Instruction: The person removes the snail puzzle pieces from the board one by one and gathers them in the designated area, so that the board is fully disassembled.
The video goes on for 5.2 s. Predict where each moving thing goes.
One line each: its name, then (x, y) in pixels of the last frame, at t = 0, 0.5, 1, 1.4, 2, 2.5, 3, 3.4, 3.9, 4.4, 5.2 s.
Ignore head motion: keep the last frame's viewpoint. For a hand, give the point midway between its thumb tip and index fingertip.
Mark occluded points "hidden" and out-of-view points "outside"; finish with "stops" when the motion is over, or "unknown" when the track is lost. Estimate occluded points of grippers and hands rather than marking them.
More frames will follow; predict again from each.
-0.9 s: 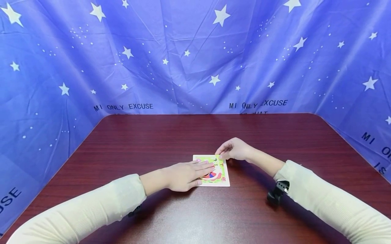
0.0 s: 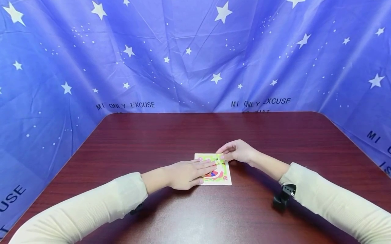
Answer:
green corner puzzle piece: (220, 157) (224, 157) (239, 155) (252, 151) (262, 149) stops
right hand: (223, 158) (226, 156) (243, 154) (256, 151) (266, 147) (267, 146) (267, 146) (267, 147) (267, 148) (256, 147) (222, 162)

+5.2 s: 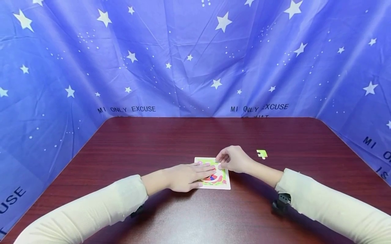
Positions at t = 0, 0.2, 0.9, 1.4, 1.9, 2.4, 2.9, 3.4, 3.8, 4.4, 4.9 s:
green and red edge puzzle piece: (211, 163) (211, 163) (211, 163) (211, 163) (211, 163) (211, 163) (210, 163) (209, 162) (208, 161) (217, 159) (230, 155)
right hand: (221, 165) (221, 166) (221, 166) (221, 167) (221, 166) (220, 164) (218, 162) (214, 161) (212, 160) (222, 158) (235, 154)

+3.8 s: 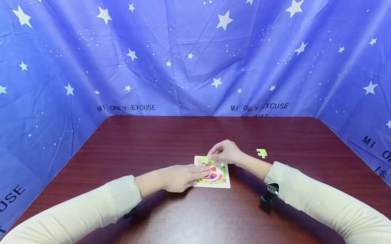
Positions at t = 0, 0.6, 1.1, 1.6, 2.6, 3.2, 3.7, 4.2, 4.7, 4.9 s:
green and red edge puzzle piece: (208, 160) (217, 158) (230, 153) (241, 152) (247, 152) stops
right hand: (212, 159) (222, 157) (235, 153) (246, 152) (253, 151) (253, 151) (253, 151) (252, 150) (227, 157) (220, 161)

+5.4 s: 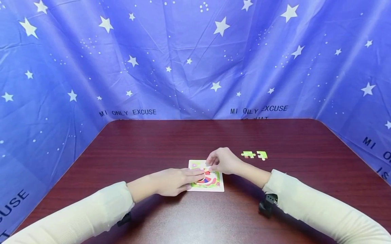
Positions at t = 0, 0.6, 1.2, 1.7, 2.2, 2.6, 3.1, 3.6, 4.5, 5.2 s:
green and pink corner puzzle piece: (195, 165) (195, 165) (195, 165) (195, 165) (187, 166) (189, 166) (194, 165) (193, 165) (192, 163) (207, 160)
left hand: (201, 183) (195, 185) stops
right hand: (211, 169) (207, 172) (203, 170) (199, 170) (199, 169) (198, 167) (197, 166) (195, 166) (193, 163) (211, 159)

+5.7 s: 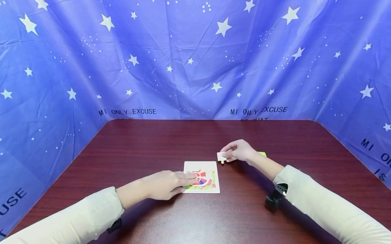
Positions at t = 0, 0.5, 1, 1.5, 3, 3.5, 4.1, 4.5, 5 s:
green and pink corner puzzle piece: (222, 157) (232, 151) (233, 153) (234, 153) hidden hidden (234, 154) stops
right hand: (224, 155) (234, 149) (236, 151) (237, 151) (231, 154) (218, 164) (211, 178) stops

